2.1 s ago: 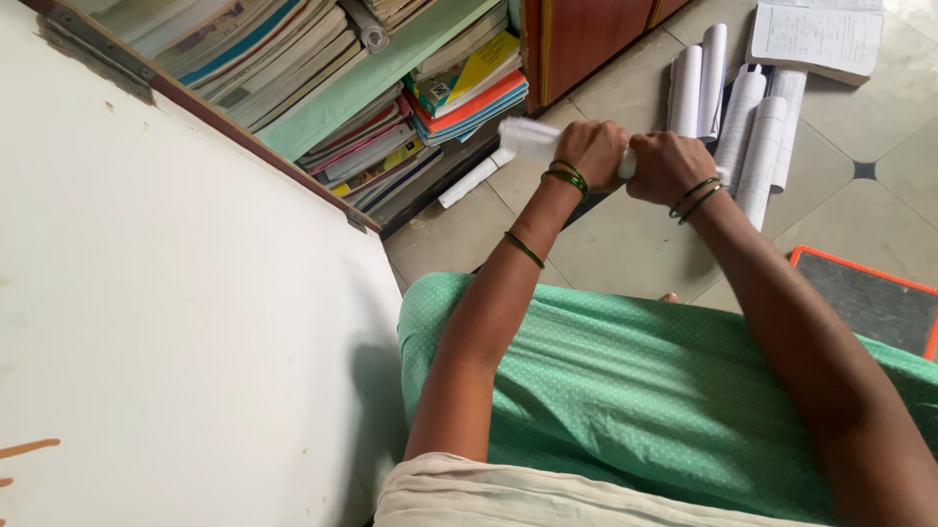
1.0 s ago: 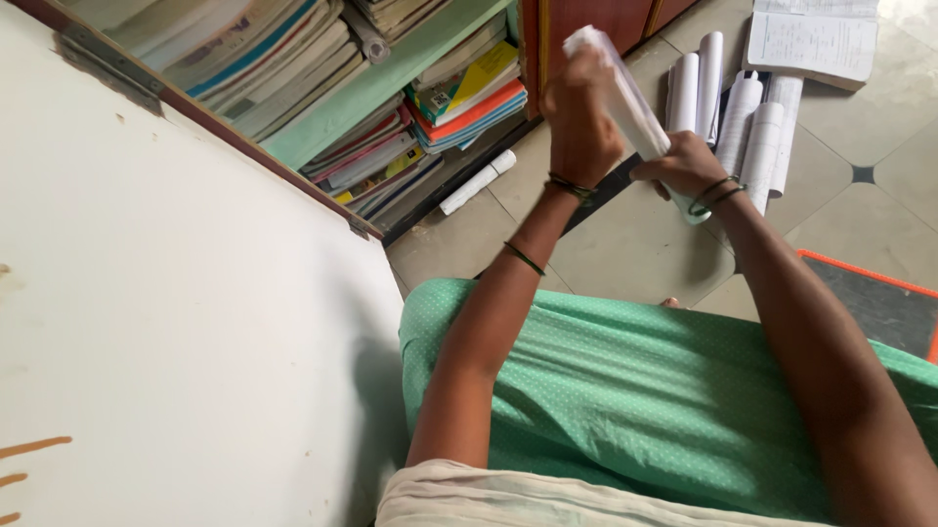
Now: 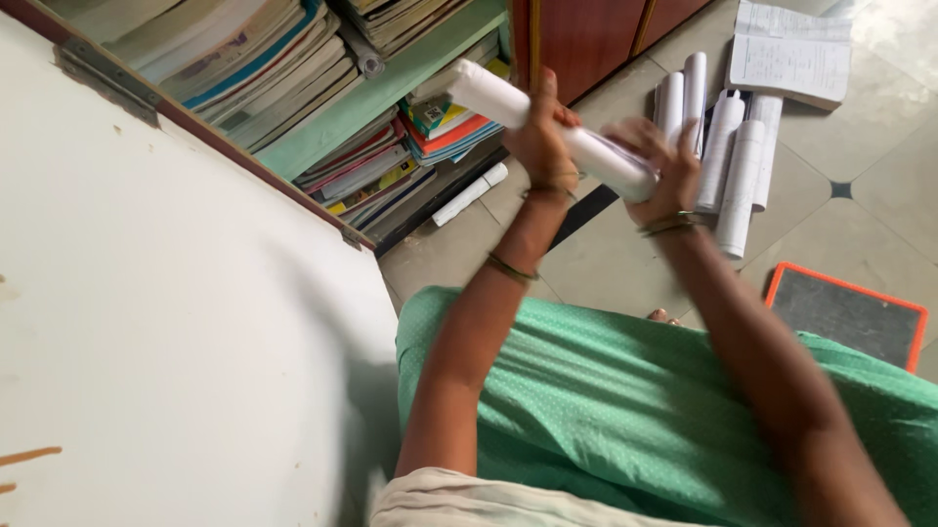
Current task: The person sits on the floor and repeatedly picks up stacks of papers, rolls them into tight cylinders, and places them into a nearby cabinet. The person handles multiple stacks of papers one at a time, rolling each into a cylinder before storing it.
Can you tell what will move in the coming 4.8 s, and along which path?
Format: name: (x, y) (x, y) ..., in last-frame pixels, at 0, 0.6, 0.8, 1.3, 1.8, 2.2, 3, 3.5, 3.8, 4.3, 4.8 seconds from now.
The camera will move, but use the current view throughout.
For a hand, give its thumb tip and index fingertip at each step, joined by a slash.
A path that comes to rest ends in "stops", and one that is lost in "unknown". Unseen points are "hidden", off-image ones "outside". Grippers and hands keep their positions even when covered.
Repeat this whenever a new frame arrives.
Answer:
tightly rolled white papers: (557, 132) (601, 151) (604, 177) (605, 178) (599, 187) (612, 166) (596, 151) (580, 149) (588, 147) (582, 146) (573, 153)
left hand: (532, 67)/(539, 96) (631, 150)/(615, 124) (643, 178)/(635, 142) (656, 182)/(647, 159) (655, 191)/(661, 153) (644, 154)/(635, 161) (605, 85)/(593, 87) (583, 84)/(579, 100) (595, 83)/(591, 85) (592, 81)/(585, 88) (572, 76)/(571, 85)
right hand: (703, 126)/(641, 122) (809, 39)/outside (634, 104)/(661, 26) (613, 125)/(629, 59) (654, 100)/(641, 70) (763, 54)/(730, 38) (598, 219)/(601, 208) (584, 203)/(589, 191) (591, 216)/(592, 208) (591, 221)/(590, 209) (582, 222)/(588, 214)

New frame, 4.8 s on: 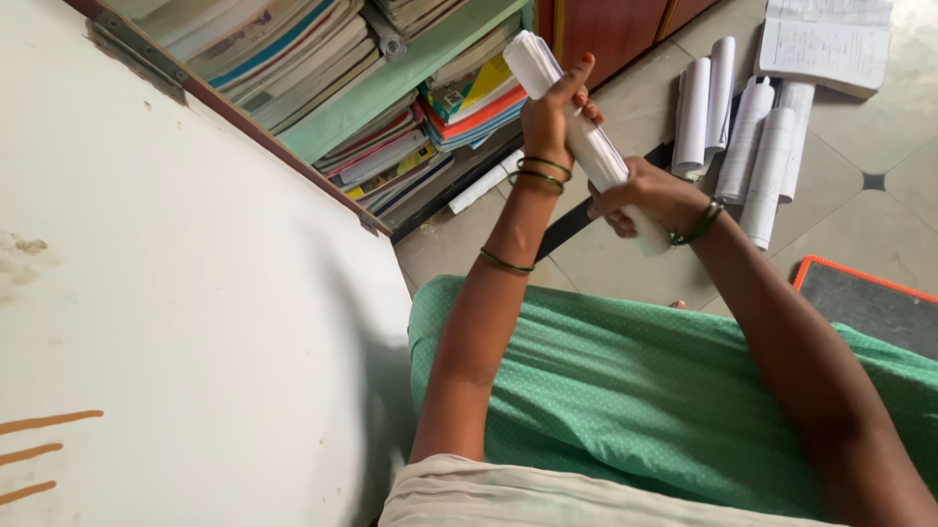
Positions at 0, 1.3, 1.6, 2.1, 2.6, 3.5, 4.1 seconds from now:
tightly rolled white papers: (588, 142) (596, 139) (573, 139) (539, 111) (453, 73) (437, 76) (439, 71)
left hand: (588, 61)/(587, 72) (592, 79)/(604, 98) (588, 63)/(582, 101) (549, 57)/(554, 85) (446, 33)/(450, 58) (415, 13)/(414, 40) (412, 26)/(440, 51)
right hand: (595, 214)/(602, 205) (620, 206)/(618, 208) (585, 200)/(580, 201) (563, 182)/(578, 107) (483, 149)/(483, 72) (437, 113)/(434, 46) (423, 91)/(421, 38)

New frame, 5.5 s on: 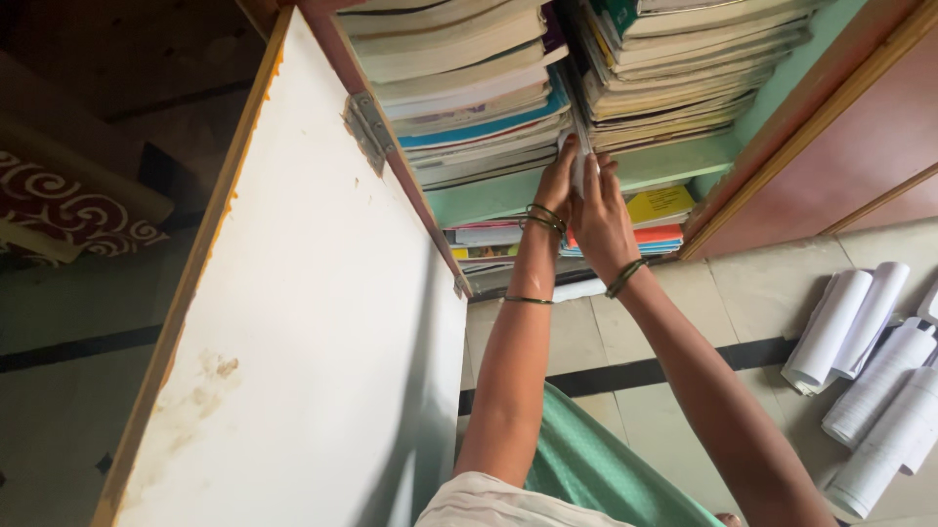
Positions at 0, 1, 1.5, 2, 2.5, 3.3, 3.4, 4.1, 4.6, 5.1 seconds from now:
tightly rolled white papers: (582, 164) (563, 147) (559, 142) (558, 141) (571, 142) stops
thin white paper roll: (887, 442) (887, 442) (887, 442) (887, 442) (887, 442) (887, 442) (887, 442) (919, 431) (793, 319) (805, 330)
left hand: (571, 141)/(594, 147) (549, 170)/(555, 159) (554, 164)/(555, 158) (553, 166)/(553, 158) (590, 181)/(589, 176) (776, 348)/(772, 339) (782, 347)/(779, 339) (749, 319)/(744, 314) (770, 319)/(752, 309) (793, 339)/(773, 319)
right hand: (579, 198)/(594, 157) (560, 168)/(578, 126) (571, 154)/(571, 120) (564, 145)/(567, 123) (710, 302)/(714, 287) (905, 512)/(900, 516) (882, 484)/(874, 489) (860, 449)/(844, 438) (782, 387)/(794, 361) (768, 387)/(784, 355)

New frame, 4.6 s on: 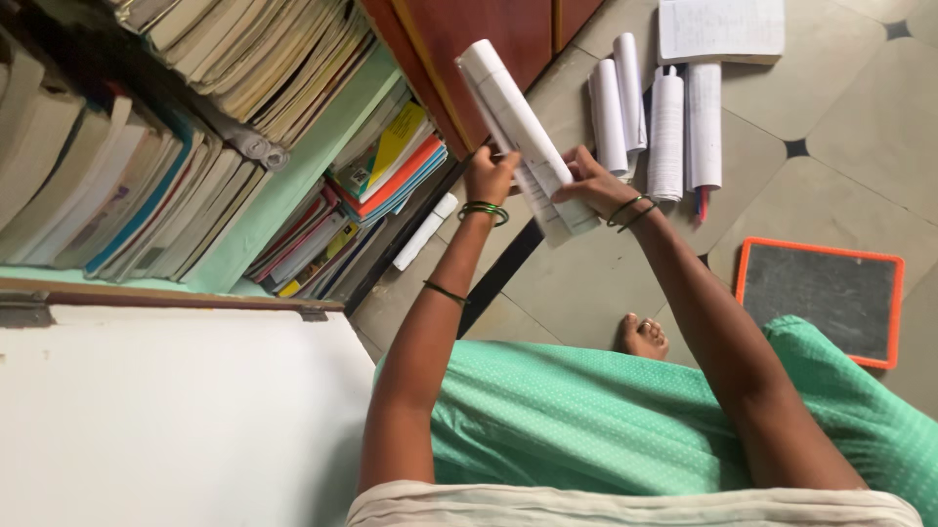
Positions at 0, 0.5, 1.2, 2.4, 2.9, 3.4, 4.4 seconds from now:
thin white paper roll: (525, 141) (548, 138) (548, 207) stops
curled bundle of printed papers: (665, 135) (665, 135) (665, 135) (580, 145) (491, 117) (484, 123) (477, 149)
left hand: (516, 153)/(508, 154) (542, 153)/(529, 147) (505, 170)/(503, 170) (526, 151)/(520, 146) (495, 135)/(491, 130) (490, 134)/(491, 126) (478, 142)/(492, 133)
right hand: (556, 196)/(557, 168) (556, 202)/(558, 166) (614, 177)/(637, 162) (618, 197)/(603, 170) (533, 185)/(543, 144) (524, 183)/(544, 140) (498, 211)/(483, 159)

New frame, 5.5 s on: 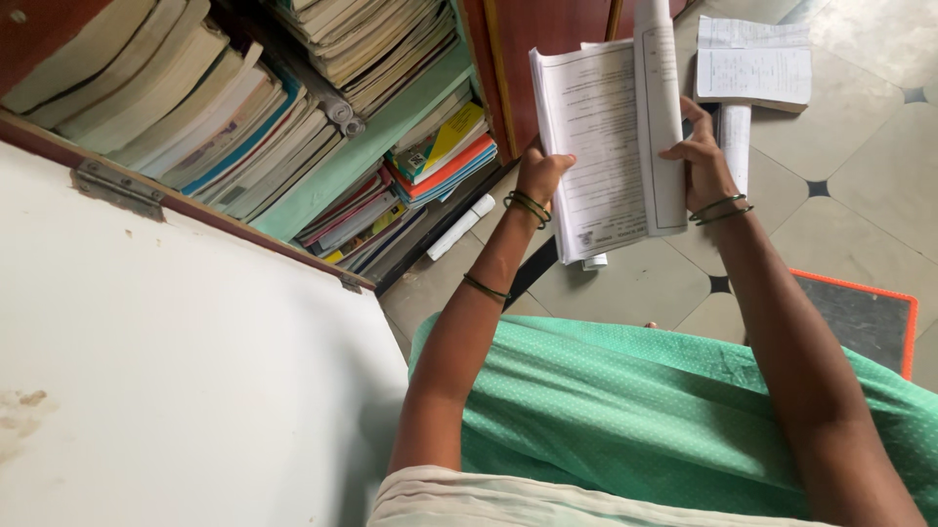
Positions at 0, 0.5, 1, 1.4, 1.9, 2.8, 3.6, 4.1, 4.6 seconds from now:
curled bundle of printed papers: (608, 143) (609, 135) (624, 138) (621, 139) (600, 151) (605, 154) (594, 156) stops
left hand: (571, 157)/(575, 143) (585, 159)/(581, 117) (591, 146)/(579, 120) (589, 148)/(576, 124) (553, 157)/(529, 116) (542, 156)/(512, 114) (523, 161)/(518, 156) (548, 160)/(544, 155) (579, 162)/(567, 141)
right hand: (668, 155)/(678, 105) (639, 164)/(644, 115) (648, 137)/(656, 115) (644, 146)/(651, 106) (688, 145)/(706, 92) (667, 151)/(683, 100) (690, 152)/(677, 117) (630, 148)/(635, 128) (589, 161)/(622, 114)

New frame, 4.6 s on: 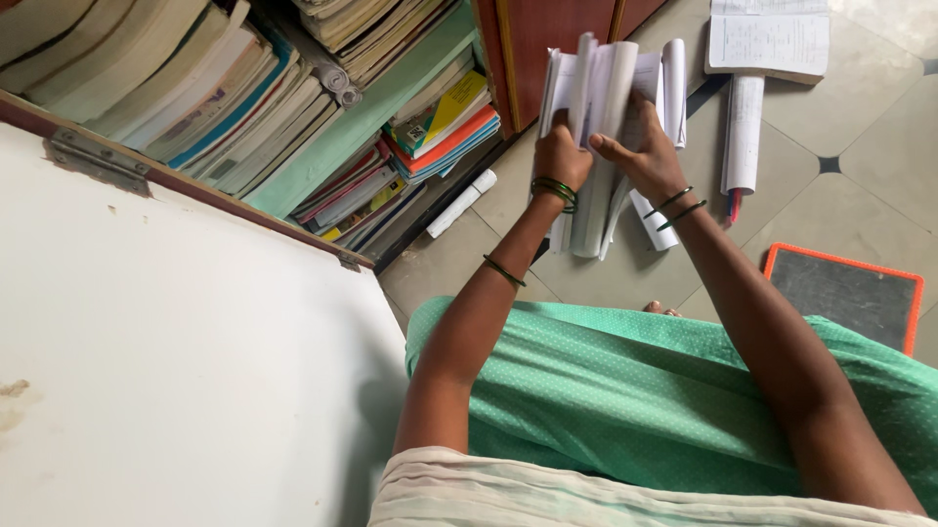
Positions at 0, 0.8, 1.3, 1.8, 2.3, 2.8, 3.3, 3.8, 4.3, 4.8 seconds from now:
curled bundle of printed papers: (598, 143) (602, 145) (616, 151) (613, 154) (604, 155) (605, 154) (611, 156) (604, 152) (609, 140) (565, 141)
left hand: (583, 143)/(571, 121) (575, 148)/(565, 113) (586, 149)/(581, 116) (569, 148)/(561, 143) (574, 153)/(560, 128) (593, 151)/(585, 114) (573, 154)/(563, 140) (565, 138)/(543, 93) (629, 177)/(624, 130) (575, 128)/(569, 118)
right hand: (594, 141)/(628, 92) (627, 132)/(636, 81) (637, 144)/(651, 108) (659, 149)/(647, 105) (626, 135)/(632, 99) (613, 151)/(640, 96) (643, 149)/(643, 105) (649, 142)/(648, 96) (641, 135)/(638, 105) (583, 149)/(582, 107)

